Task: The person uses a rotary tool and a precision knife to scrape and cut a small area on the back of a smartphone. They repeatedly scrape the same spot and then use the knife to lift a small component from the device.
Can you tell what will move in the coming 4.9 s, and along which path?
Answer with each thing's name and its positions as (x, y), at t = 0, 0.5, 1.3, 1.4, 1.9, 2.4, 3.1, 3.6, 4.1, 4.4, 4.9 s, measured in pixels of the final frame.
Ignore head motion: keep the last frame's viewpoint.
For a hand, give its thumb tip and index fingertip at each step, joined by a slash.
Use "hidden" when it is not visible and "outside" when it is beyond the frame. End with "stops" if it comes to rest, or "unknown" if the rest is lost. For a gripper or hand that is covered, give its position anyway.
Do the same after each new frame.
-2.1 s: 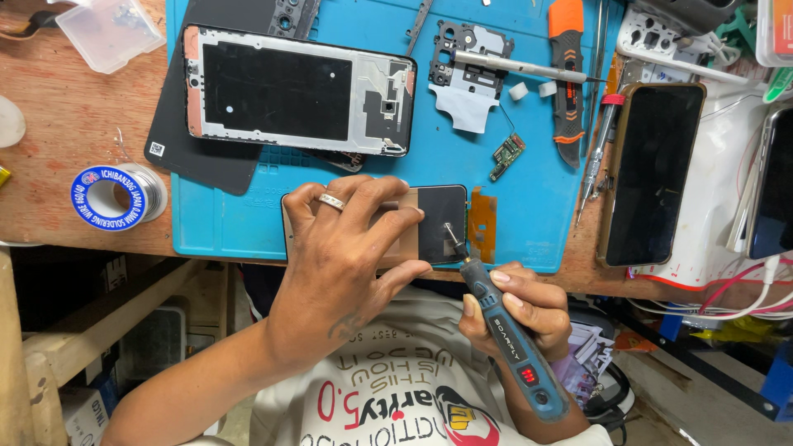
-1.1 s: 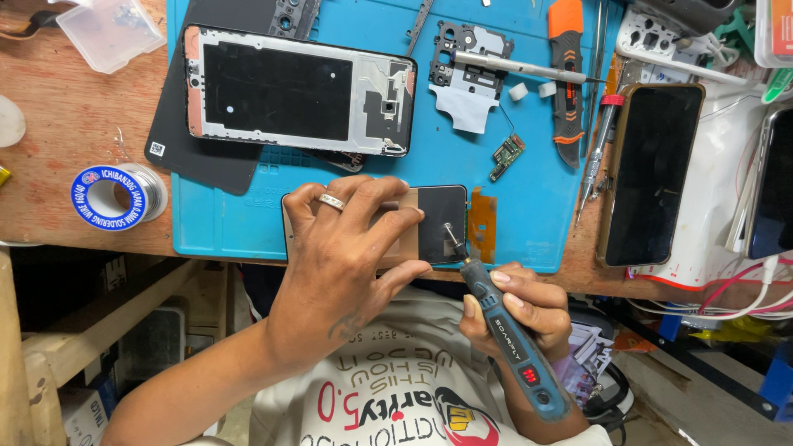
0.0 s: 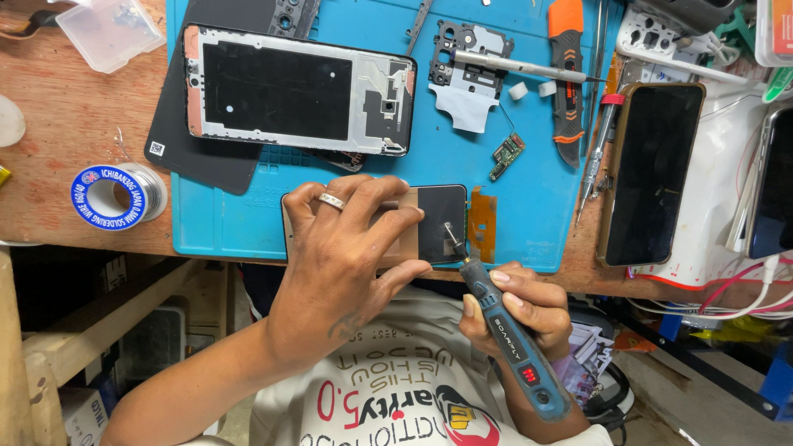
blue-grey rotary tool: (509, 337) (511, 338) (510, 337) (511, 337) (511, 337) (513, 338) (723, 387) (660, 353) (732, 319) (684, 294) (573, 7)
copper-backed phone screen panel: (375, 224) hidden hidden hidden (376, 223) (379, 225) (385, 227) (388, 235) (387, 240) (386, 238) (375, 241)
right hand: (463, 294)/(512, 298) (466, 295)/(516, 301) (467, 294)/(513, 299) (466, 294)/(513, 300) (466, 294)/(515, 299) (469, 296)/(519, 301) outside/(701, 348) (709, 388)/(693, 226) (773, 308)/(729, 264) (712, 265)/(673, 214) (530, 44)/outside

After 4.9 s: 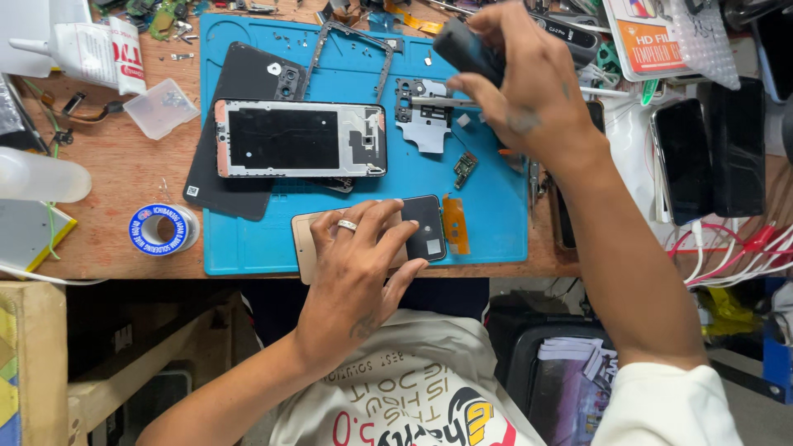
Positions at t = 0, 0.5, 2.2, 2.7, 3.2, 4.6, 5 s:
blue-grey rotary tool: (473, 56) (442, 25) (450, 27) stops
copper-backed phone screen panel: (370, 238) (369, 236) (364, 238) (364, 238) (364, 238) (353, 247) (355, 252)
silver precision knife: (456, 103) (456, 103) (502, 144) (507, 140) (553, 137) (397, 211) (402, 222)
left hand: (421, 265)/(411, 228) (402, 273)/(393, 237) unknown
right hand: (454, 82)/(478, 30) (434, 54)/(436, 7) (495, 167)/(512, 158) (498, 165)/(515, 156) (527, 161)/(538, 157) (399, 226)/(388, 204) (403, 241)/(393, 217)

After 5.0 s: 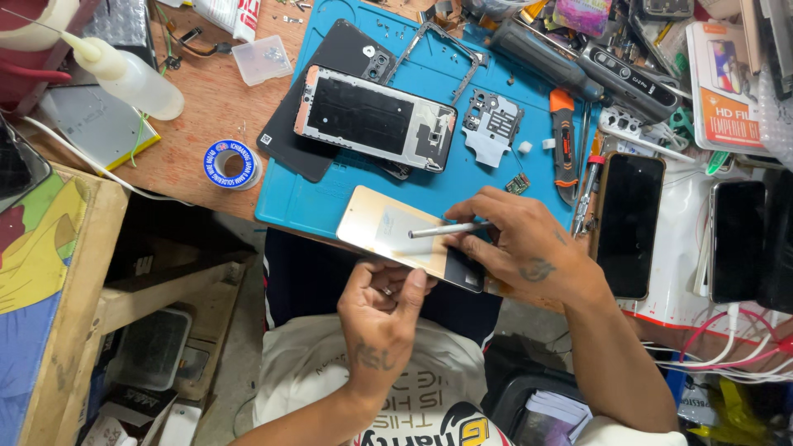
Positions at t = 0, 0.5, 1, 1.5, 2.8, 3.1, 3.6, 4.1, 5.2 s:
copper-backed phone screen panel: (410, 240) (406, 233) (405, 252) (505, 201) (475, 263) (479, 250) (481, 240) (494, 230) (481, 226)
silver precision knife: (454, 229) (465, 246) (469, 272) (667, 278) (555, 206) (552, 183) (630, 172) (553, 274) (521, 239)
small green circuit board: (517, 185) (517, 185) (517, 185) hidden (521, 188) (521, 159) (537, 141) stops
left hand: (422, 274)/(412, 262) (431, 276)/(407, 255) (417, 301)/(394, 274) (456, 207)/(473, 184) (441, 241)/(477, 236) (450, 226)/(483, 222) (455, 215)/(487, 210) (467, 204)/(493, 197) (447, 260)/(449, 197)
right hand: (456, 244)/(452, 219) (465, 253)/(457, 227) (465, 277)/(463, 249) (616, 270)/(583, 257) (536, 202)/(529, 185) (538, 164)/(531, 159) (596, 144)/(601, 135) (504, 261)/(535, 224) (475, 272)/(491, 213)

